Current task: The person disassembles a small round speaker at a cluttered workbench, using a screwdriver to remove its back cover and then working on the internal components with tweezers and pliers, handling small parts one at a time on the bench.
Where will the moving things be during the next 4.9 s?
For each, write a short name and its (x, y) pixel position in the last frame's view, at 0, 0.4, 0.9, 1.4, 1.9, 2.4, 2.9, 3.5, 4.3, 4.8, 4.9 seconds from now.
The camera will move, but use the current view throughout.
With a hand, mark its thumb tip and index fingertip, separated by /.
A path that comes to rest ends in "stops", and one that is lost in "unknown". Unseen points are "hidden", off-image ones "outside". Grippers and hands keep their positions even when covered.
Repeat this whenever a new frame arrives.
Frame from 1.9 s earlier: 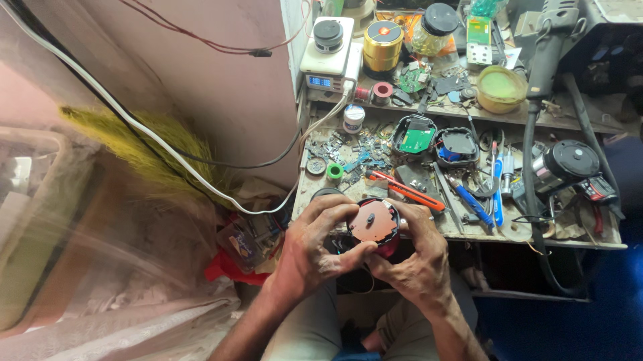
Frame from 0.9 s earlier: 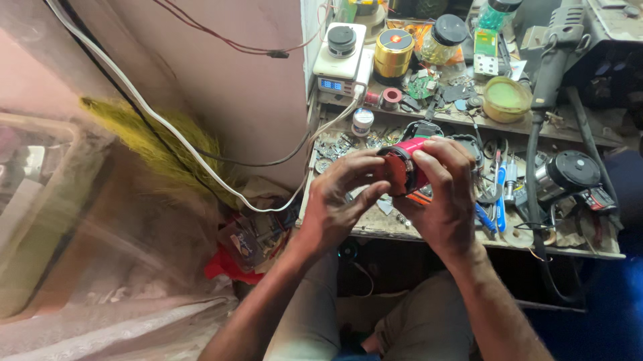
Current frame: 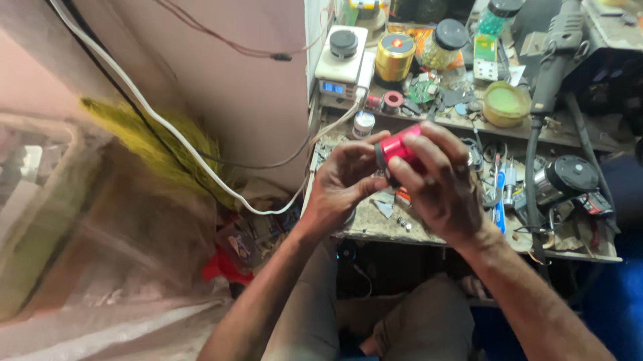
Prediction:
red round speaker with orange circuit board: (402, 153) (413, 169) (391, 203) (375, 259) (369, 279) (371, 274) (374, 283) (373, 282) (371, 280) (376, 277) (379, 274)
left hand: (381, 185)/(375, 152) (399, 181)/(388, 154) (379, 226)/(376, 183) (365, 282)/(359, 236) (363, 298)/(352, 255) (365, 293)/(354, 254) (367, 310)/(357, 260) (366, 307)/(355, 259) (364, 299)/(353, 259) (366, 304)/(354, 250) (363, 294)/(347, 239)
right hand: (405, 169)/(393, 155) (389, 194)/(422, 144) (376, 236)/(403, 185) (358, 298)/(385, 245) (352, 324)/(379, 262) (353, 323)/(382, 257) (356, 327)/(386, 260) (355, 328)/(383, 261) (353, 330)/(382, 260) (359, 316)/(387, 255) (363, 308)/(394, 250)

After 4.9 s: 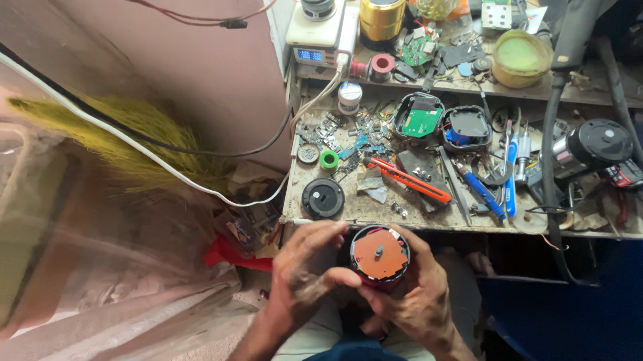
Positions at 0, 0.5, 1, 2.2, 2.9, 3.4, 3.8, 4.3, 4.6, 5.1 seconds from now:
red round speaker with orange circuit board: (380, 256) (372, 207) (359, 191) stops
orange utility knife: (411, 180) (411, 180) (411, 180) (411, 180) (411, 180) (406, 179) (407, 183) (476, 184) (456, 171) (456, 171)
small metal connector part: (399, 210) (399, 210) (399, 210) (399, 210) (399, 210) (399, 210) (399, 210) (399, 210) (399, 210) (419, 225)
left hand: (361, 282)/(341, 225) (334, 217)/(317, 169) (324, 213)/(311, 159) (370, 252)/(371, 233) (399, 228)/(397, 218) (398, 222)/(392, 217) (398, 223)/(392, 219) (398, 226)/(392, 225) (397, 225)/(391, 225) (410, 232)/(399, 213)
right hand: (364, 291)/(395, 230) (353, 230)/(394, 185) (342, 217)/(389, 169) (393, 213)/(401, 212) (416, 222)/(421, 218) (429, 203)/(437, 196) (437, 211)/(440, 206) (498, 216)/(507, 208) (482, 208)/(496, 200) (424, 227)/(416, 220)

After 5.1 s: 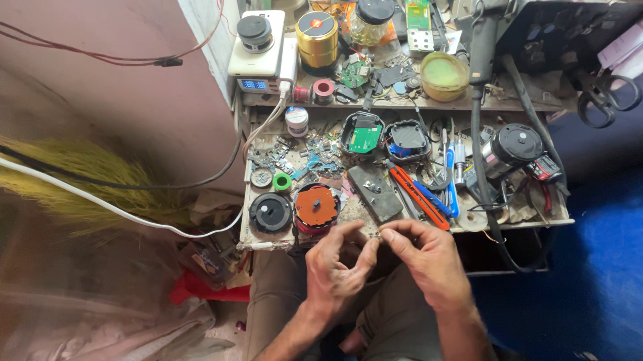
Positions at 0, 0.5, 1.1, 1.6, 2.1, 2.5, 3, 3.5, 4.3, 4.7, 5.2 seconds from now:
small white blade piece: hidden hidden hidden hidden hidden hidden hidden hidden hidden (371, 199) (421, 202)
small metal connector part: (376, 236) (377, 234) (368, 242) (366, 243) (383, 227) (388, 215) (386, 213) (385, 215) (359, 255) (362, 241) (385, 215)
left hand: (374, 243)/(362, 225) (372, 245)/(366, 233) (364, 254)/(358, 243) (361, 254)/(356, 243) (381, 241)/(376, 230) (385, 229)/(380, 217) (380, 226)/(375, 214) (379, 227)/(373, 217) (356, 270)/(350, 257) (361, 254)/(355, 242) (378, 229)/(374, 218)
right hand: (388, 236)/(380, 230) (389, 233)/(381, 226) (373, 212)/(366, 203) (377, 212)/(380, 208) (404, 216)/(405, 203) (406, 216)/(406, 202) (404, 222)/(405, 208) (406, 222)/(406, 209) (348, 218)/(346, 203) (383, 208)/(384, 206) (430, 206)/(428, 203)

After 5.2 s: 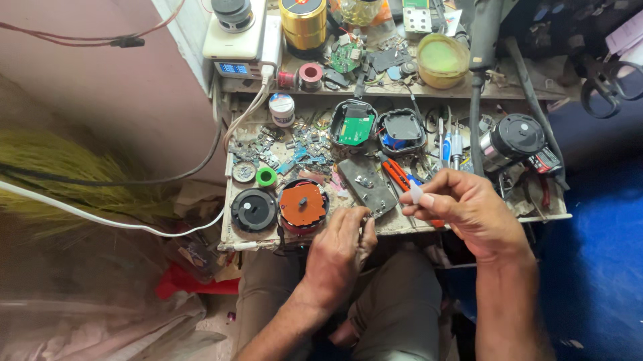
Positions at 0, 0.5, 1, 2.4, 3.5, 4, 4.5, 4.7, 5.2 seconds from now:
small white blade piece: (415, 194) (425, 206) (426, 209) (392, 210) (392, 210) (392, 210) (391, 209) (392, 209) (423, 200)
right hand: (423, 198)/(421, 194) (432, 213)/(431, 200) (435, 214)/(432, 204) (399, 212)/(398, 201) (396, 211)/(396, 201) (397, 211)/(397, 201) (396, 211)/(396, 201) (396, 210)/(396, 200) (430, 201)/(427, 192)

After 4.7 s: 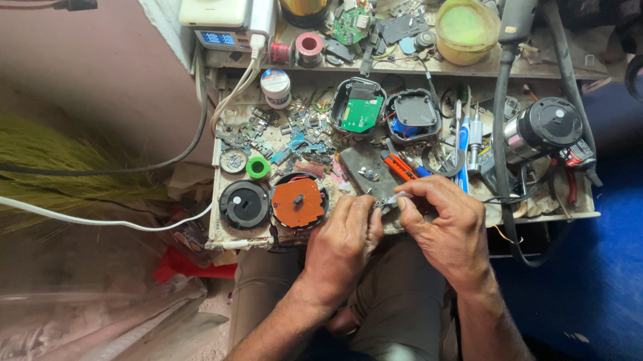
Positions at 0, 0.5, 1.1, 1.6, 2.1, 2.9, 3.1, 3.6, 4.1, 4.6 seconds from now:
metal tweezers: (410, 194) (410, 194) (410, 194) (410, 194) (410, 194) (410, 194) (410, 194) (404, 183) (414, 187) (455, 186)
small white blade piece: (397, 199) (431, 188) (424, 202) (425, 202) (415, 196) hidden hidden hidden hidden hidden
right hand: (401, 199)/(402, 188) (439, 190)/(436, 180) (431, 213)/(435, 196) (426, 211)/(430, 201) (422, 206)/(429, 198) (392, 210)/(399, 193) (391, 208)/(394, 190) (413, 218)/(426, 213) (435, 214)/(436, 221) (466, 225)/(467, 215)

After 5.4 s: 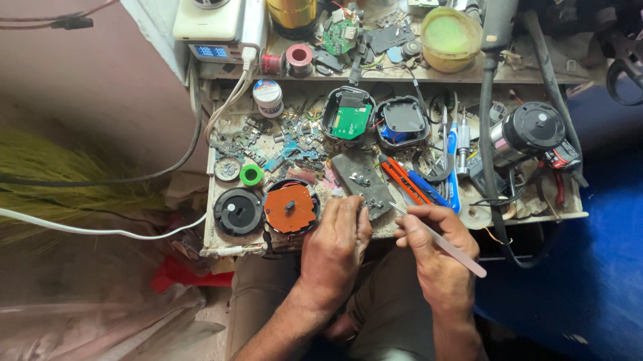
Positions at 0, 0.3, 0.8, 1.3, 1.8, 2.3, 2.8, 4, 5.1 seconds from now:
metal tweezers: (440, 241) (433, 241) (432, 239) (429, 235) (425, 238) (433, 232) (434, 228) (435, 225) (439, 226)
left hand: (366, 212)/(360, 200) (365, 214)/(361, 201) (363, 213)/(359, 200) (365, 214)/(360, 202) (365, 215)/(360, 203) (365, 215)/(360, 202) (366, 215)/(360, 202) (369, 222)/(363, 209) (370, 224)/(363, 214)
right hand: (409, 221)/(410, 211) (401, 228)/(404, 214) (398, 226)/(400, 212) (396, 224)/(399, 209) (393, 230)/(398, 214) (397, 229)/(396, 212) (397, 226)/(395, 209) (401, 219)/(400, 208) (401, 218)/(400, 209)

